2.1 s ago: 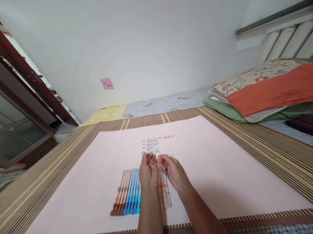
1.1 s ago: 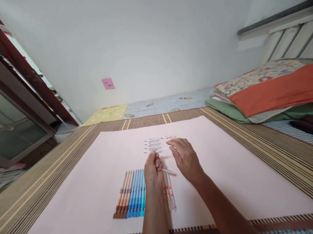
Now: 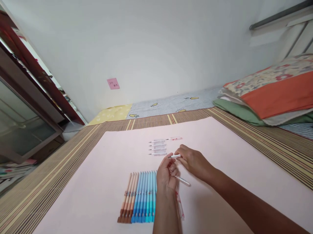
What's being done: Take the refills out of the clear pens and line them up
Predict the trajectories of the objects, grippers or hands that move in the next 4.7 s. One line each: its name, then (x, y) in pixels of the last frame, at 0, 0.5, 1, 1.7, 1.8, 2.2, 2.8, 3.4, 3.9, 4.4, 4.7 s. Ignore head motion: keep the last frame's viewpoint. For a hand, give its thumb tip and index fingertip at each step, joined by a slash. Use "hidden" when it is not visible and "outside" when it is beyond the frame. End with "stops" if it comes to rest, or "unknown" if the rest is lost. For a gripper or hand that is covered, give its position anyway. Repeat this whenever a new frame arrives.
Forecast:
white pen refill with black tip: (178, 156) (180, 139) (179, 139) (182, 142) (181, 143) (180, 146) (177, 144) (175, 143) stops
short clear pen front section: (173, 157) (176, 142) (175, 141) stops
right hand: (180, 157)/(176, 157) (182, 141)/(181, 142) (181, 140)/(179, 141) (183, 142)/(181, 141) (184, 145)/(182, 143) (185, 145)/(183, 146) (182, 142)/(181, 145) (179, 141)/(179, 143) (180, 140)/(179, 142) (182, 142)/(184, 141) (181, 142)/(184, 142)

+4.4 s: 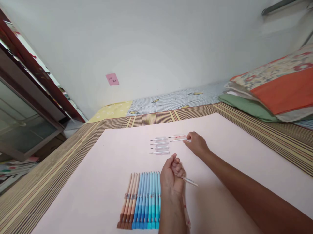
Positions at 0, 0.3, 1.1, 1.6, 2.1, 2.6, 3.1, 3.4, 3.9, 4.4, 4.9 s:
clear pen barrel: (190, 181) (190, 181) (191, 181) (189, 178) (191, 177) (187, 148) (184, 142) (182, 141) stops
left hand: (174, 156)/(175, 155) (174, 156)/(175, 155) (175, 155)/(176, 155) (167, 154)/(173, 154) (161, 154)/(171, 153) (162, 154)/(169, 153) (166, 155)/(171, 153) (167, 156)/(171, 154) (168, 156)/(171, 154) stops
right hand: (185, 140)/(188, 139) (185, 140)/(188, 140) (183, 139)/(186, 139) (183, 139)/(186, 139) (186, 178)/(184, 177) (188, 147)/(186, 149) (184, 141)/(184, 143) (182, 140)/(183, 142) (182, 141)/(186, 138) (184, 141)/(187, 138) (186, 140)/(186, 139)

